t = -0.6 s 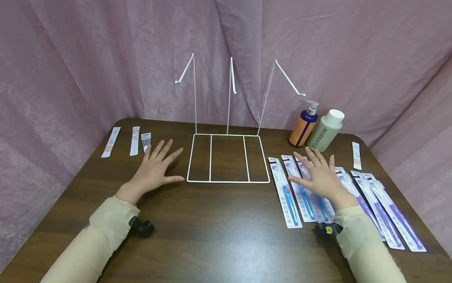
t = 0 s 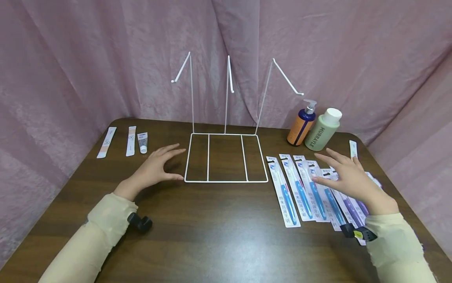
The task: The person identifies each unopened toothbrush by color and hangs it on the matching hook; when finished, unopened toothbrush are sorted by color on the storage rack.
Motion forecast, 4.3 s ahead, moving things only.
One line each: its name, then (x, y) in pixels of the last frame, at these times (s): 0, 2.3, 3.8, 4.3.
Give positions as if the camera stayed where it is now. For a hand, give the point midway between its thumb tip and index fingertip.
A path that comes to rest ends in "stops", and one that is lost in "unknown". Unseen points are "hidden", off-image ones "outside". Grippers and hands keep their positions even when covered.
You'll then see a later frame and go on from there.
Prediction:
purple toothbrush in blister pack: hidden (390, 204) (356, 145) (319, 125)
left hand: (182, 164) (190, 170) (189, 170) unknown
right hand: (311, 167) (386, 198) (355, 140) (322, 122)

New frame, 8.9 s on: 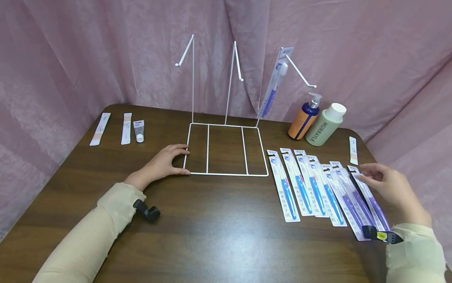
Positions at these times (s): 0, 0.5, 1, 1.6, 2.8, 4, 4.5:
purple toothbrush in blister pack: (371, 200) (371, 200) (372, 203) (375, 201) (366, 153) (314, 124) (301, 118)
right hand: (355, 172) (363, 186) (366, 192) (370, 190) (366, 145) (313, 119) (300, 115)

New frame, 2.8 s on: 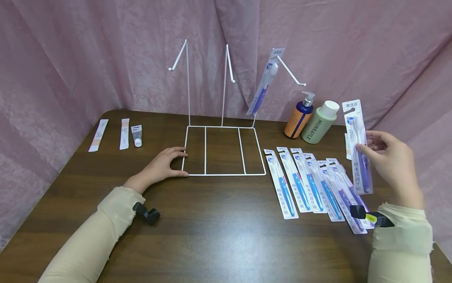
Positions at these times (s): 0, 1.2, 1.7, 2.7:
purple toothbrush in blister pack: (358, 147) (305, 120) (293, 115) (276, 96)
right hand: (359, 140) (306, 116) (294, 112) (277, 94)

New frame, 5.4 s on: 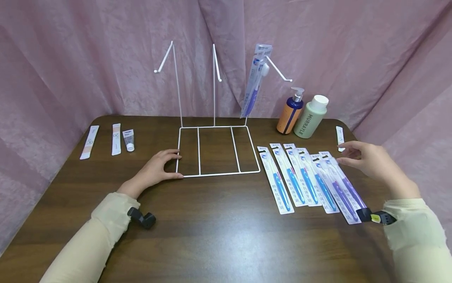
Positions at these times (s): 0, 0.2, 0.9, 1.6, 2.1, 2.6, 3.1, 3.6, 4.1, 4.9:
purple toothbrush in blister pack: (345, 185) (345, 185) (345, 185) (346, 185) (349, 184) (356, 167) (351, 139) (329, 120) (309, 115) (286, 117)
right hand: (334, 154) (336, 161) (340, 179) (342, 182) (347, 180) (353, 164) (351, 141) (332, 125) (312, 121) (288, 124)

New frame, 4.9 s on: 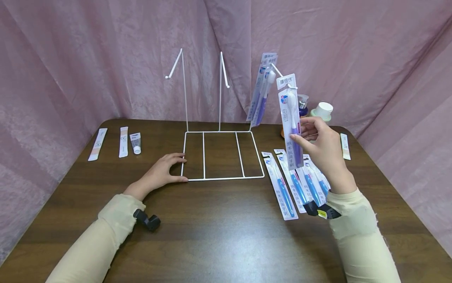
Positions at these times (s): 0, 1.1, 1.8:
purple toothbrush in blister pack: (291, 122) (274, 103) (269, 98)
right hand: (293, 129) (272, 113) (267, 107)

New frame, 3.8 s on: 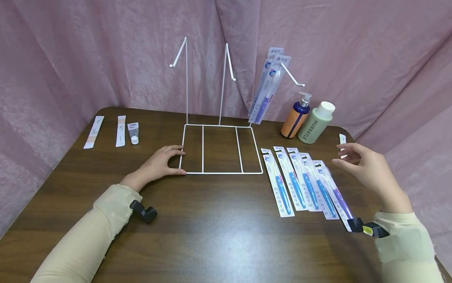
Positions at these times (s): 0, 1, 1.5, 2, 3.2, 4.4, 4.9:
purple toothbrush in blister pack: (335, 196) (335, 196) (336, 195) (337, 195) (334, 152) (305, 119) (293, 118)
right hand: (332, 154) (332, 188) (332, 192) (333, 190) (335, 150) (305, 124) (293, 122)

